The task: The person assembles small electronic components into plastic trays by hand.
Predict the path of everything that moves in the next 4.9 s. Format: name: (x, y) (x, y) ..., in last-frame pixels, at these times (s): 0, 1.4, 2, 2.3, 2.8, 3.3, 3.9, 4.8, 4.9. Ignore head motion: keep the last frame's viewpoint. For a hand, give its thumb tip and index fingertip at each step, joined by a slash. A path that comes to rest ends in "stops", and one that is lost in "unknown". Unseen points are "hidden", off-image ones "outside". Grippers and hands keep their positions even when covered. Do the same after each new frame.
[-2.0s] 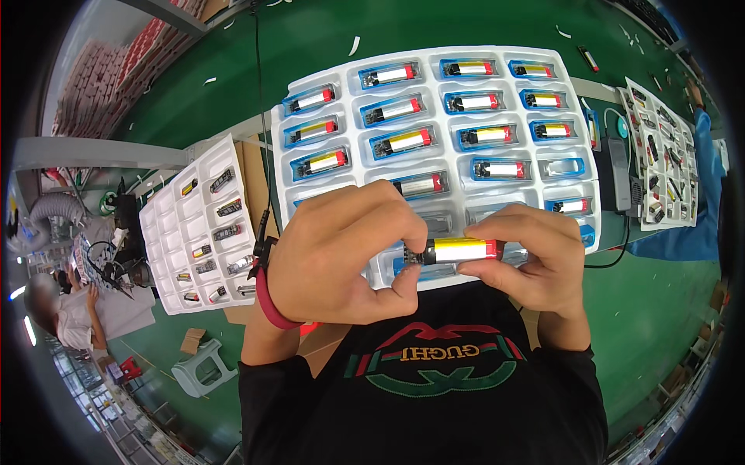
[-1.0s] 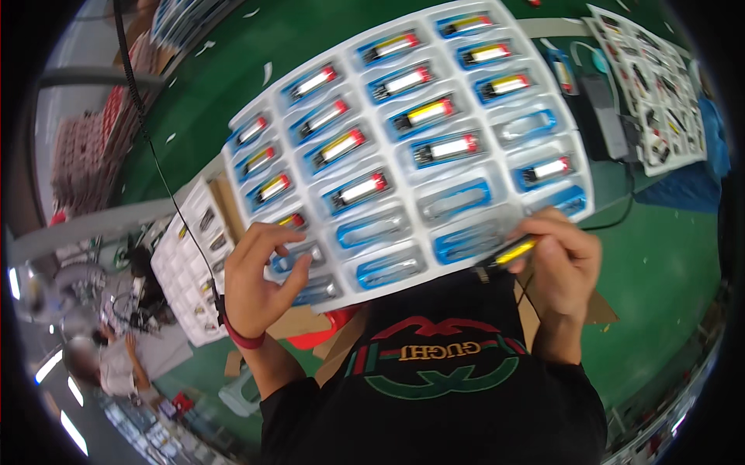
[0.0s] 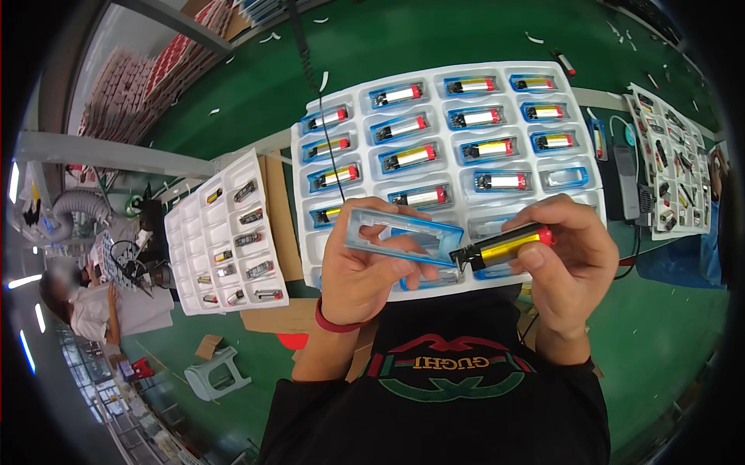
battery module with red cap: (503, 246) (445, 231) (431, 225) (427, 234) (421, 249) (414, 265) (383, 259) (355, 254) (351, 253)
blue and silver plastic shell: (403, 237) (436, 234) (430, 226) (457, 238) (443, 253) (419, 280) (421, 285) (351, 254) (347, 253)
battery module with red cap: (565, 63) (565, 63) (565, 63) (565, 63) (565, 63) (565, 63) (565, 63) (467, 53) (449, 41)
left hand: (396, 281)/(391, 209) (448, 252)/(440, 211) (436, 245)/(421, 212) (432, 262)/(429, 223) (414, 255)/(416, 227) (398, 265)/(396, 232) (402, 290)/(401, 262) (337, 261)/(334, 248) (337, 259)/(332, 245)
right hand: (515, 258)/(530, 207) (454, 240)/(471, 205) (429, 234)/(462, 174) (467, 255)/(471, 220) (466, 262)/(462, 228) (462, 283)/(453, 253) (448, 296)/(432, 262) (472, 67)/(488, 63) (458, 58)/(472, 50)

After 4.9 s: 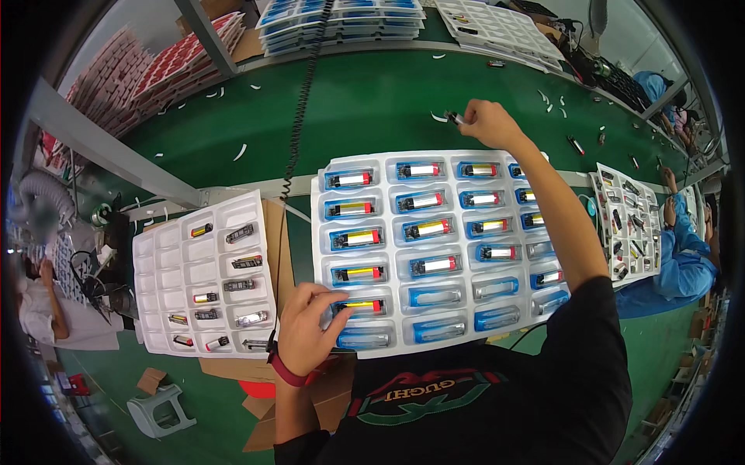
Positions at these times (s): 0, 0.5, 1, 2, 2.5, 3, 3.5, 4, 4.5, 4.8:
battery module with red cap: (459, 120) (487, 282) (496, 305) (505, 306) (520, 292) (523, 287) (501, 286) (489, 288) stops
blue and silver plastic shell: (436, 296) (436, 296) (436, 296) (436, 296) (418, 266) (437, 266) (460, 287) (465, 289) (457, 283) (457, 287)
left hand: (346, 312)/(342, 299) (430, 298)/(440, 269) (439, 322)/(456, 305) (435, 310)/(448, 289) (411, 294)/(409, 232) (439, 294)/(423, 232) (457, 307)/(430, 274) (459, 306)/(437, 277) (451, 302)/(421, 276) (452, 304)/(419, 280)
right hand: (460, 134)/(471, 129) (476, 304)/(486, 273) (482, 327)/(489, 297) (497, 325)/(501, 299) (513, 311)/(520, 281) (509, 310)/(526, 275) (488, 303)/(499, 275) (479, 302)/(495, 275) (472, 295)/(495, 274) (470, 294)/(498, 275)

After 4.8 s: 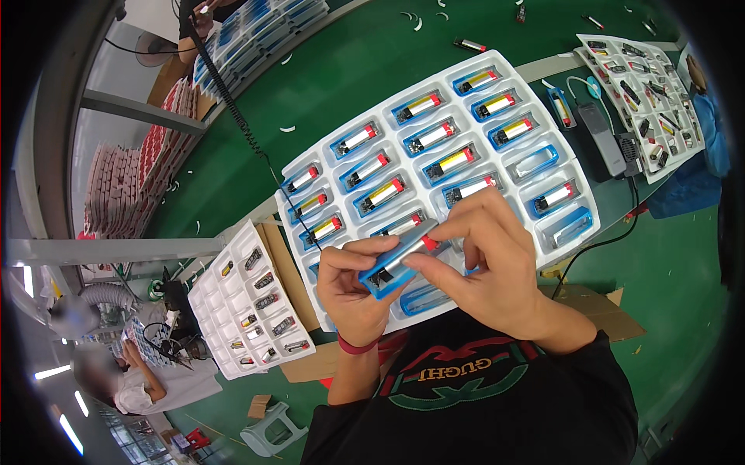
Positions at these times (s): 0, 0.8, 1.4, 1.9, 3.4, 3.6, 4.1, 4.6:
battery module with red cap: (403, 259) (418, 282) (430, 301) (421, 296) (460, 254) (435, 263) stops
blue and silver plastic shell: (399, 259) (407, 264) (430, 314) (429, 313) (456, 256) (434, 264) stops
battery module with red cap: (470, 45) (470, 45) (470, 45) (470, 45) (390, 77) (381, 77) (361, 257) (401, 280)
left hand: (410, 277)/(363, 261) (392, 281)/(366, 272) (410, 317)/(374, 293) (405, 300)/(384, 283) (411, 273)/(406, 261) (407, 276)/(401, 264) (380, 265)/(363, 256) (406, 283)/(399, 277)
right hand: (421, 262)/(441, 233) (428, 274)/(431, 224) (461, 303)/(455, 289) (456, 302)/(453, 275) (408, 73)/(418, 57) (409, 77)/(415, 66) (436, 263)/(425, 234) (454, 290)/(449, 257)

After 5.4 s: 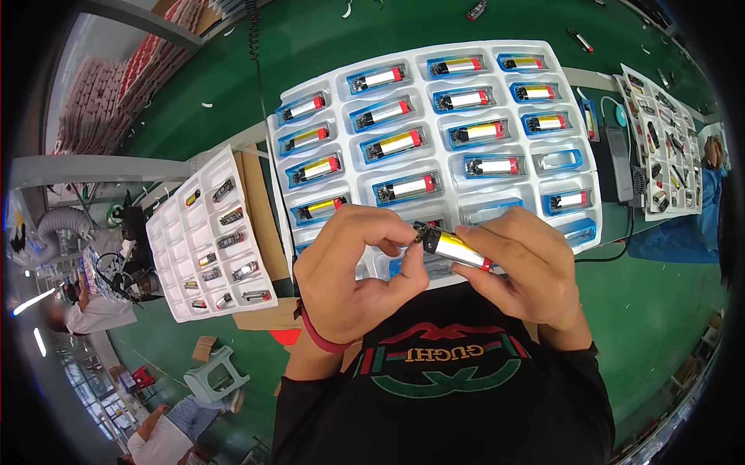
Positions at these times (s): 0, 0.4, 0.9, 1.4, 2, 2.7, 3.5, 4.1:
battery module with red cap: (454, 248) (477, 251) (482, 255) (611, 227) (611, 234) (516, 220) (477, 203) hidden
blue and silver plastic shell: (490, 210) (490, 210) (490, 210) (490, 210) (493, 200) (483, 223) (459, 199) (470, 205)
left hand: (413, 250)/(408, 234) (421, 256)/(431, 226) (428, 256)/(435, 235) (477, 229)/(485, 201) (488, 229)/(483, 166) (485, 246)/(486, 197) (463, 220)/(449, 192) (453, 237)/(450, 182)
right hand: (463, 270)/(466, 230) (468, 274)/(477, 233) (476, 277)/(484, 241) (586, 253)/(600, 215) (576, 249)/(598, 200) (507, 237)/(531, 192) (485, 213)/(507, 196) (492, 223)/(510, 180)

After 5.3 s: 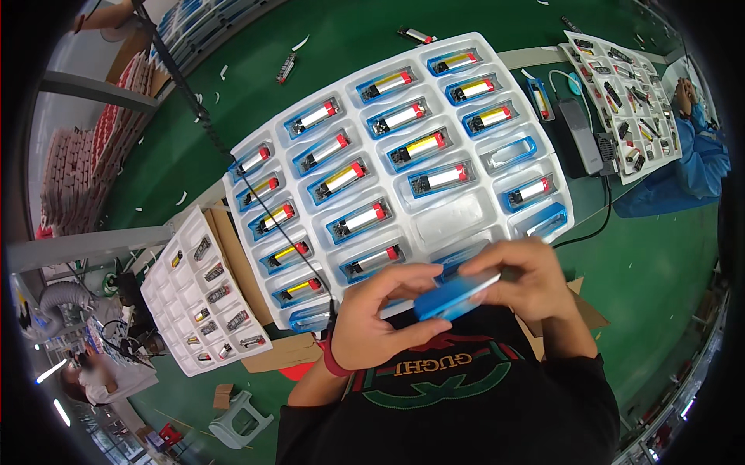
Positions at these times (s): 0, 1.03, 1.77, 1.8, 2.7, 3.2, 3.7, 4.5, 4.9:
battery module with red cap: hidden (455, 221) (455, 221) (455, 221) (517, 245) (501, 211) (468, 218) (401, 272) (454, 267)
blue and silver plastic shell: (456, 294) (453, 222) (453, 222) (453, 222) (517, 244) (499, 208) (471, 218) (422, 275) (462, 256)
battery module with red cap: (285, 67) (272, 83) (582, 206) (593, 223) (592, 212) (573, 181) (560, 208) (581, 220) (569, 237)
left hand: (440, 319)/(434, 268) (329, 321)/(324, 310) (377, 281)/(379, 265) (392, 275)/(396, 256) (496, 250)/(516, 220) (473, 232)/(465, 182) (398, 205)/(436, 193) (364, 207)/(419, 208) (393, 224)/(427, 208)
right hand: (474, 288)/(470, 261) (287, 79)/(276, 74) (611, 205)/(589, 144) (614, 222)/(594, 166) (547, 235)/(529, 192) (527, 197)/(515, 162) (508, 245)/(503, 180) (544, 232)/(544, 196) (506, 277)/(505, 226)

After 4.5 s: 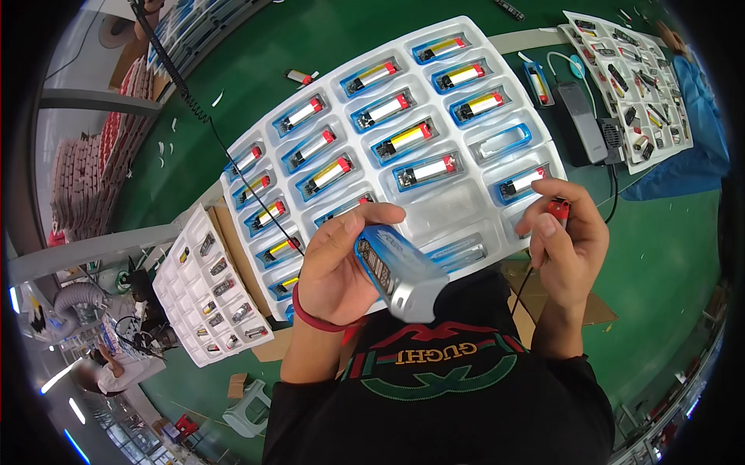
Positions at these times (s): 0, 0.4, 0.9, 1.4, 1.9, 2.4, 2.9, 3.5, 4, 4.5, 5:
battery module with red cap: (378, 267) (428, 263) (448, 255) (438, 213) (437, 215) (442, 215) (447, 214) (447, 214) (447, 214) (447, 214) hidden
blue and silver plastic shell: (399, 271) (435, 252) (447, 240) (436, 216) (435, 217) (440, 216) (446, 215) (446, 215) (446, 215) (446, 215) hidden
battery module with red cap: (556, 217) (517, 246) (516, 232) (544, 180) (497, 184) (467, 217) (469, 226) (457, 238) (544, 231) (594, 210) (544, 241)
blue and silver plastic shell: (542, 208) (542, 208) (542, 208) (542, 208) (542, 208) (542, 208) (542, 208) (542, 208) (542, 208) (535, 208) (478, 217)
left hand: (339, 204)/(395, 202) (364, 221)/(403, 203) (395, 246)/(415, 226) (418, 245)/(426, 219) (417, 242)/(421, 222) (413, 241)/(409, 234) (415, 250)/(411, 245) (419, 258)/(409, 252) (458, 247)/(458, 220) (523, 237)/(532, 204) (484, 244)/(475, 202)
right hand: (531, 225)/(532, 186) (485, 274)/(484, 220) (480, 261)/(487, 201) (541, 173)/(530, 132) (510, 190)/(512, 145) (454, 250)/(500, 197) (457, 255)/(499, 208) (453, 268)/(492, 216) (537, 261)/(571, 217) (607, 227)/(614, 202) (552, 252)/(579, 205)

